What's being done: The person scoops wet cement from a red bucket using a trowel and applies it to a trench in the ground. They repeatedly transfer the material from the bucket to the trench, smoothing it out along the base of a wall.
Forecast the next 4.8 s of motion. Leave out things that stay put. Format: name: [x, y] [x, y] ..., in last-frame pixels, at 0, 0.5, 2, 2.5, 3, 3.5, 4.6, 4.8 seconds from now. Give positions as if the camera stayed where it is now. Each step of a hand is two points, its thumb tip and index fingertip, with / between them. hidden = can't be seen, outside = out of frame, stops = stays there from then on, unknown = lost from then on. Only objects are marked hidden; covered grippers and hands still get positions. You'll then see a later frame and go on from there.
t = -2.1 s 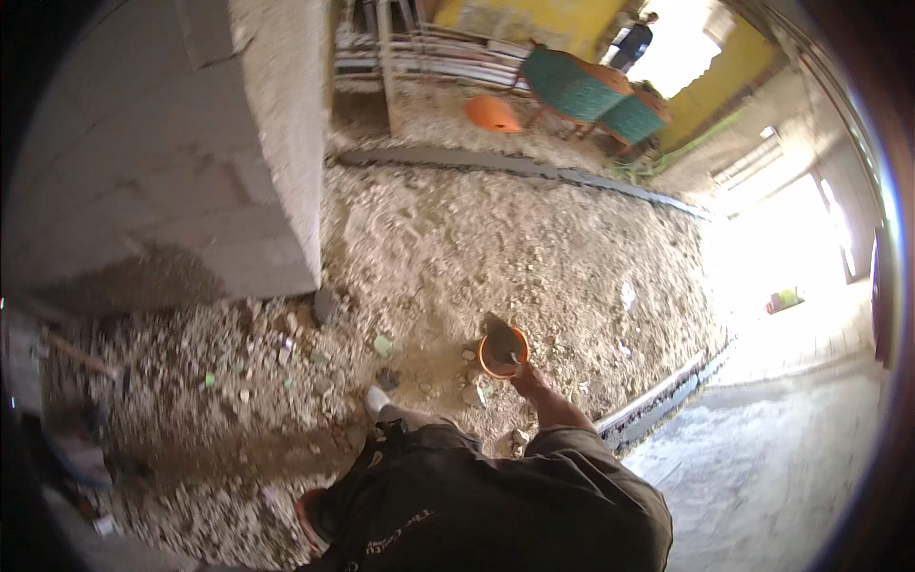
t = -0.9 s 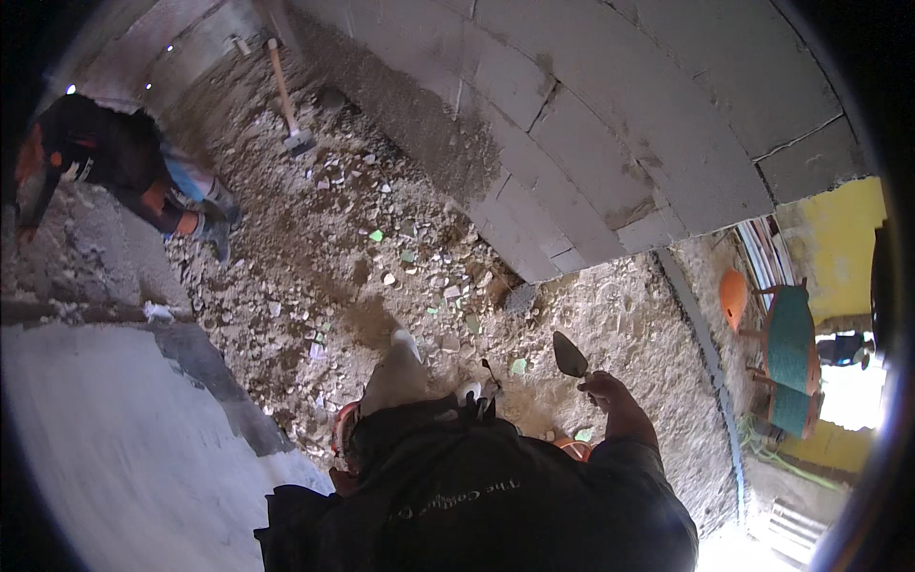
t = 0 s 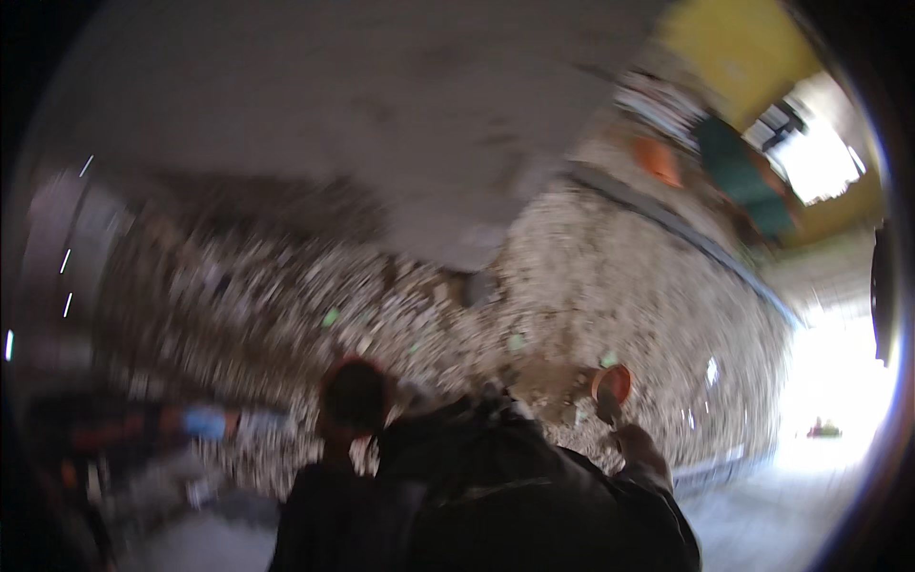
metal trowel with wooden handle: [609, 408] [561, 397] [374, 384] [322, 338] [323, 346] [279, 266] [229, 268] [227, 283]
red cement bucket with yellow handle: [357, 396] [352, 386] [217, 320] [206, 298] [227, 283] [242, 293] [239, 287] [236, 285]
left hand: [328, 397]/[337, 398] [324, 395]/[332, 395] [199, 311]/[208, 311] [188, 297]/[191, 305] [213, 282]/[215, 292] [211, 283]/[213, 286] [218, 276]/[223, 285] [216, 276]/[225, 279]
right hand: [599, 413]/[605, 406] [574, 424]/[580, 424] [369, 402]/[375, 416] [307, 374]/[318, 371] [306, 375]/[318, 370] [281, 292]/[283, 283] [234, 278]/[237, 276] [230, 290]/[231, 289]

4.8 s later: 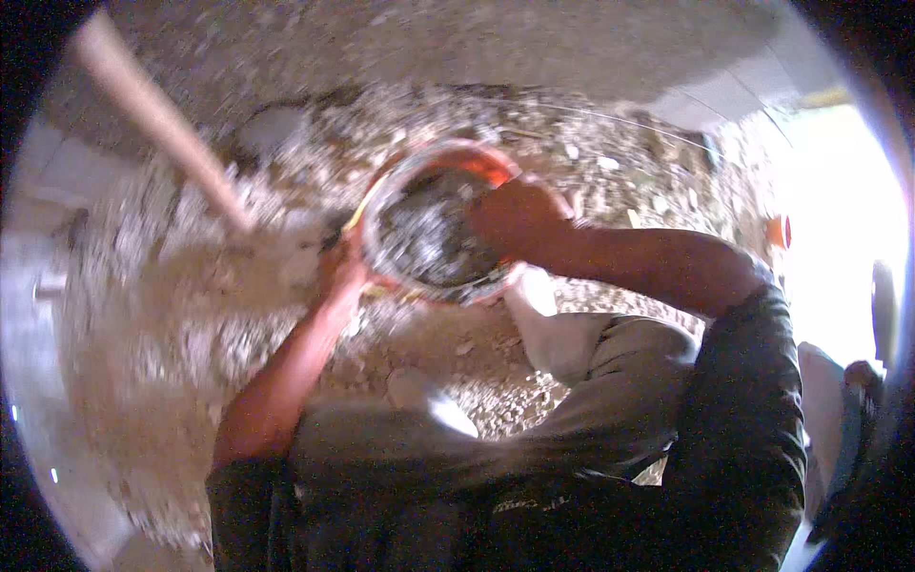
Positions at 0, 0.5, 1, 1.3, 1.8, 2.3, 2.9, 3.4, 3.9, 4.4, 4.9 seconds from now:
metal trowel with wooden handle: [465, 212] [485, 193] [488, 249] [471, 275] [474, 225] [525, 144] [496, 294] [453, 293] [454, 245] [472, 236] [477, 275]
red cement bucket with yellow handle: [440, 222] [437, 230] [441, 241] [453, 224] [444, 234] [444, 235] [450, 241] [452, 240] [441, 242] [449, 238] [455, 231]
left hand: [358, 227]/[370, 230] [332, 234]/[347, 255] [337, 238]/[338, 254] [354, 215]/[366, 232] [348, 227]/[362, 258] [350, 233]/[364, 266] [365, 256]/[369, 281] [381, 271]/[368, 263] [360, 250]/[370, 280] [370, 247]/[378, 283] [380, 237]/[398, 267]
right hand: [495, 227]/[492, 222] [533, 220]/[532, 219] [512, 307]/[502, 285] [498, 291]/[477, 291] [556, 220]/[545, 231] [592, 153]/[581, 145] [533, 290]/[529, 279] [464, 264]/[463, 284] [529, 244]/[530, 247] [531, 237]/[521, 231] [529, 283]/[531, 273]

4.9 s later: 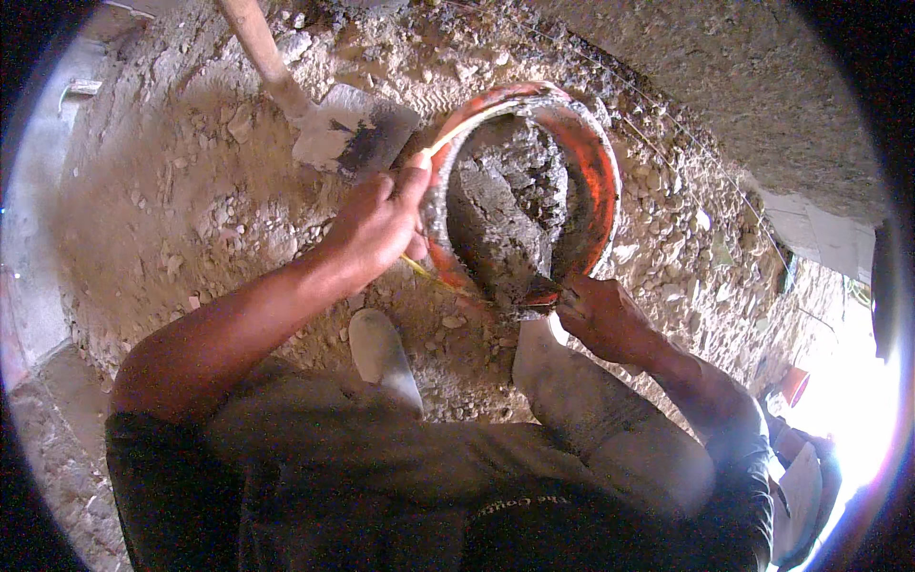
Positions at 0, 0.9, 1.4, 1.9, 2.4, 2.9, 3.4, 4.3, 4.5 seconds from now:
metal trowel with wooden handle: [515, 265] [594, 78] [632, 127] [604, 71] outside [477, 8] [500, 13] [545, 4] [553, 5]
red cement bucket with yellow handle: [518, 197] [485, 197] stops
thin white string line: [679, 136] [679, 136] [611, 79] [650, 117] [523, 58] [542, 59] [549, 57] [570, 56] [562, 52]
left hand: [423, 158]/[426, 204] [349, 139]/[341, 158] [488, 28]/[474, 19] [471, 35]/[467, 26] [461, 41]/[457, 25] [468, 42]/[464, 30] [474, 36]/[471, 23] stops
right hand: [568, 312]/[576, 301] [640, 147]/[644, 126] [673, 193]/[680, 180] [661, 129]/[665, 110] [542, 16]/[545, 13] [509, 19]/[522, 33] [547, 39]/[555, 43] [587, 46]/[576, 30] [613, 52]/[601, 32]

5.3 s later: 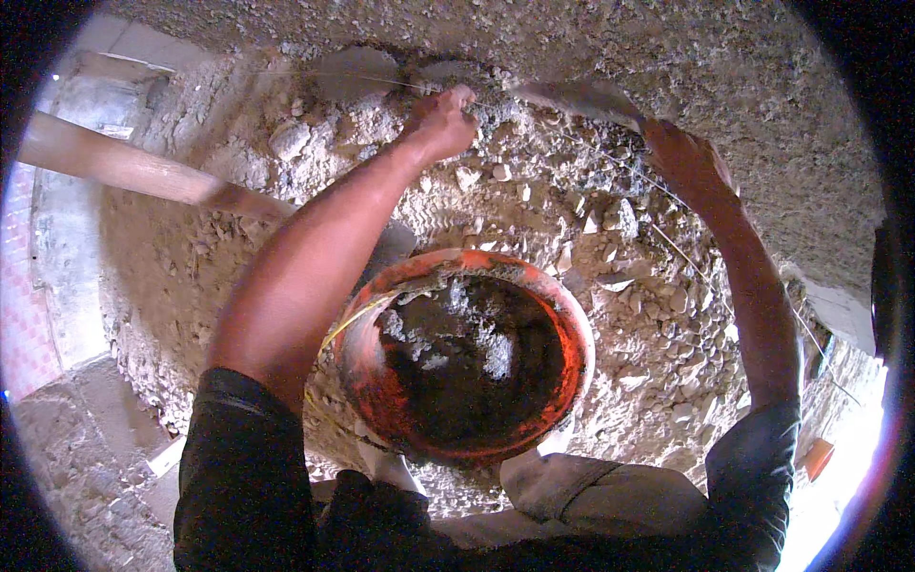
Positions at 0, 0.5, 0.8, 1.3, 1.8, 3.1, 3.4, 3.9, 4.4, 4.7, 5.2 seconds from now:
metal trowel with wooden handle: [589, 100] [458, 84] [559, 105] [545, 316] [492, 351] [493, 404] [531, 395] [653, 255] [599, 228] [608, 247] [647, 257]
red cement bucket with yellow handle: [465, 355] [465, 355] [465, 355] [465, 355] [466, 358] [489, 355] [460, 349] stops
thin white string line: [589, 147] [557, 148] [592, 148] [676, 206] [676, 206] [676, 206] [676, 206] [676, 206] [676, 206] [671, 192] [687, 207]
left hand: [471, 120]/[462, 102] [458, 139]/[456, 116] [463, 128]/[458, 99] [351, 258]/[363, 270] [346, 345]/[357, 340] [352, 306]/[380, 310] [321, 307]/[342, 318] [485, 180]/[468, 176] [462, 161]/[457, 158] [516, 137]/[512, 106] [517, 141]/[532, 120]
right hand: [646, 152]/[642, 128] [502, 117]/[508, 108] [601, 137]/[608, 129] [666, 386]/[675, 334] [567, 418]/[562, 395] [554, 446]/[561, 419] [609, 455]/[613, 421] [694, 333]/[707, 299] [642, 292]/[644, 268] [649, 310]/[652, 284] [687, 327]/[692, 304]

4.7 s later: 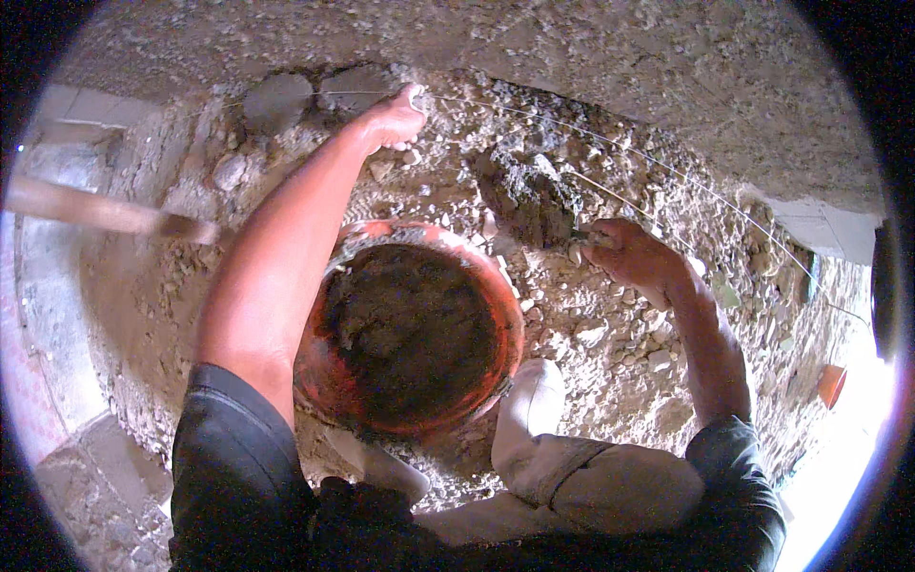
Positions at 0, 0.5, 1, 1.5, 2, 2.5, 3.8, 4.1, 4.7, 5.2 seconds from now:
metal trowel with wooden handle: [529, 200] [572, 201] [478, 71] [477, 90] [579, 109] [444, 318] [479, 363] [465, 382] [474, 376] [637, 268]
red cement bucket with yellow handle: [406, 326] [406, 326] [406, 326] [406, 326] [406, 326] [406, 326] [453, 342] [461, 341] [396, 327] [411, 334]
thin white string line: [579, 130] [610, 146] [562, 170] [528, 162] [563, 149] [617, 140] stops
left hand: [424, 120]/[420, 94] [429, 124]/[444, 102] [416, 153]/[426, 151] [422, 152]/[425, 158] [402, 147]/[412, 132] [364, 167]/[377, 145] [367, 302]/[376, 306] [389, 293]/[395, 301] [267, 282]/[283, 279] [445, 149]/[436, 142]
right hand: [584, 253]/[587, 229] [630, 261]/[635, 240] [558, 117]/[566, 92] [517, 124]/[519, 129] [624, 162]/[615, 140] [550, 341]/[541, 323] [512, 395]/[511, 352] [490, 417]/[502, 385] [565, 436]/[573, 405] [689, 338]/[694, 319]

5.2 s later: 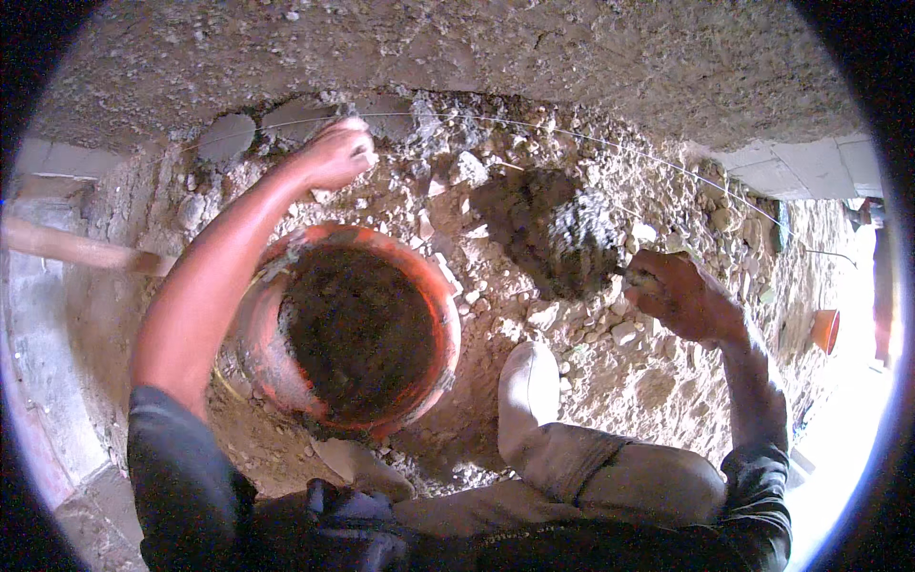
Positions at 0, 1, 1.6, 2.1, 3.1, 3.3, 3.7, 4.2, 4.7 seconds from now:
metal trowel with wooden handle: [565, 236] [517, 71] [453, 246] [484, 283] [444, 326] [445, 276] [479, 301] [455, 328] [442, 296]
red cement bucket with yellow handle: [347, 329] [347, 329] [347, 329] [376, 330] [405, 348] [397, 365] [406, 348] [398, 322] [403, 329]
thin white string line: [550, 130] [569, 174] [455, 140] stops
left hand: [371, 159]/[364, 155] [440, 192]/[434, 186] [291, 220]/[294, 202] [255, 296]/[257, 282] [348, 304]/[364, 274] [350, 318]/[359, 290] [347, 306]/[356, 286] [266, 279]/[274, 276] [286, 274]/[275, 266]
right hand: [634, 296]/[639, 277] [573, 128]/[574, 110] [560, 303]/[532, 249] [436, 313]/[431, 299] [511, 367]/[501, 353] [532, 314]/[526, 288] [535, 355]/[517, 321] [495, 402]/[489, 382] [462, 355]/[454, 341]

